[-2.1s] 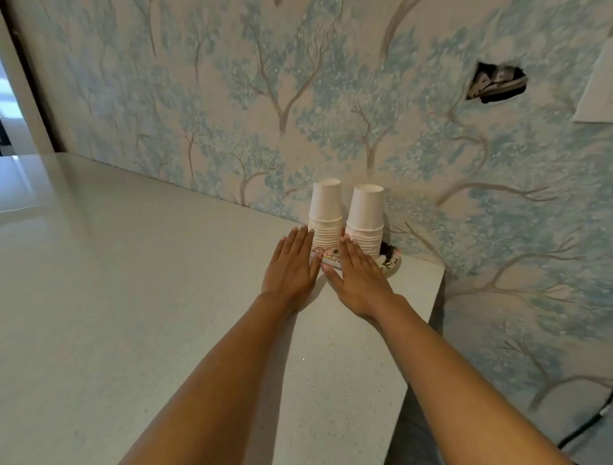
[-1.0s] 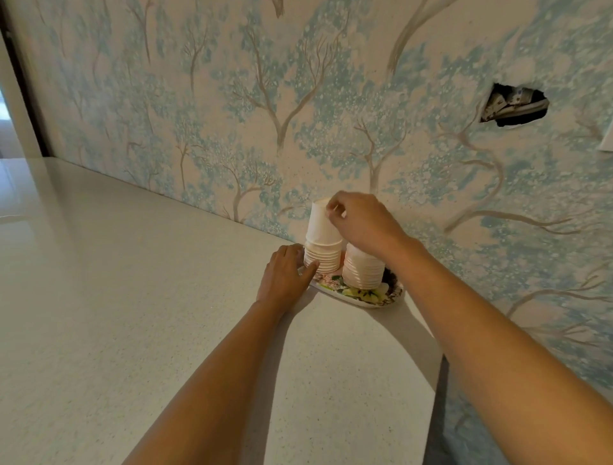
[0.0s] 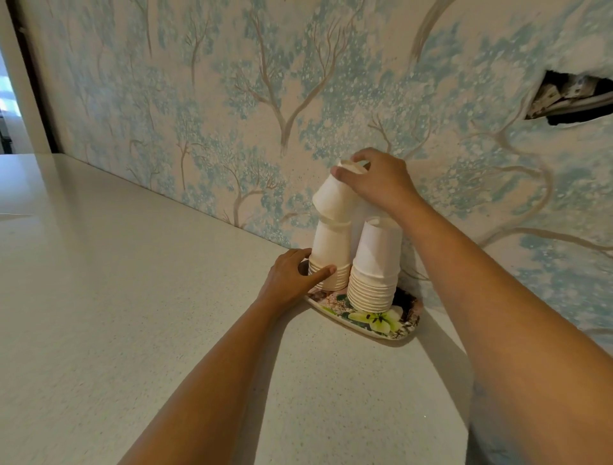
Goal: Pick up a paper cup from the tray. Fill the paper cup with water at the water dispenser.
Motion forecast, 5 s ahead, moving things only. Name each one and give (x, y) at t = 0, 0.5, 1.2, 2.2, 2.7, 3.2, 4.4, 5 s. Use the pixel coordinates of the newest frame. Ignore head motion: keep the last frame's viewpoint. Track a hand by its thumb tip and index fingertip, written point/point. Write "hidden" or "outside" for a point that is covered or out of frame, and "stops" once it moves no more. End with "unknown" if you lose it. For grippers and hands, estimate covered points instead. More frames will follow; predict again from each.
white paper cup: (339, 193) (368, 170) (383, 271) hidden hidden hidden hidden hidden
left hand: (333, 266)/(320, 251) (330, 246)/(308, 228) (447, 273)/(358, 215) unknown
right hand: (335, 163)/(354, 153) (381, 169)/(407, 166) (359, 323)/(392, 262) unknown

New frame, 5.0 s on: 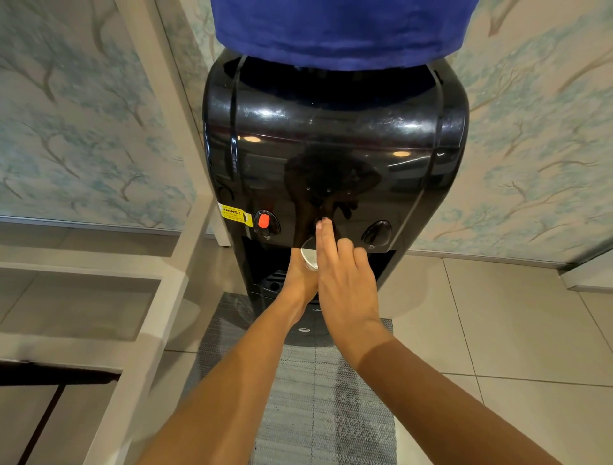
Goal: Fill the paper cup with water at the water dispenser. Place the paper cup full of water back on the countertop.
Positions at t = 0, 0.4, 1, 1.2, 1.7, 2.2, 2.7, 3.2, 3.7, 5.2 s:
white paper cup: (310, 259) (310, 258) (311, 259) (311, 259) (311, 259) (311, 259) (311, 259) (318, 264) (299, 283) hidden
left hand: (343, 252)/(325, 242) (343, 253)/(322, 246) (344, 252)/(323, 243) (343, 253)/(322, 243) (341, 254)/(323, 244) (341, 255)/(319, 239) (342, 251)/(318, 241) (342, 274)/(320, 253) (322, 300)/(295, 262) unknown
right hand: (334, 275)/(322, 225) (334, 277)/(322, 227) (334, 277)/(323, 229) (332, 278)/(322, 231) (334, 276)/(324, 225) (334, 276)/(323, 229) (335, 276)/(321, 228) (336, 289)/(338, 247) (318, 320)/(326, 291) unknown

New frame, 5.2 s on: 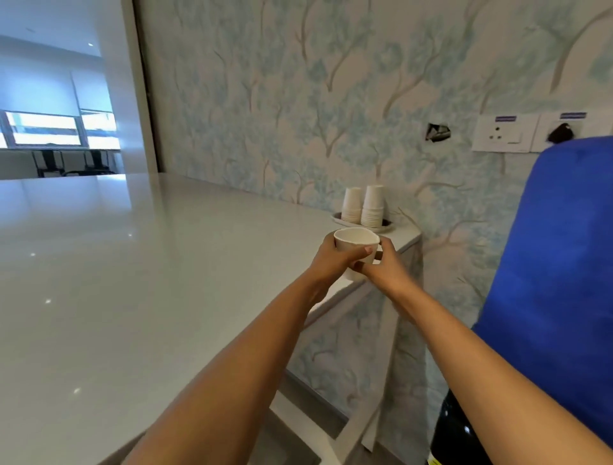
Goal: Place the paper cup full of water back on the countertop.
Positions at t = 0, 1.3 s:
white paper cup: (356, 250) (288, 241)
left hand: (368, 249)/(349, 231) (293, 241)/(283, 231)
right hand: (346, 259)/(365, 233) (283, 249)/(297, 234)

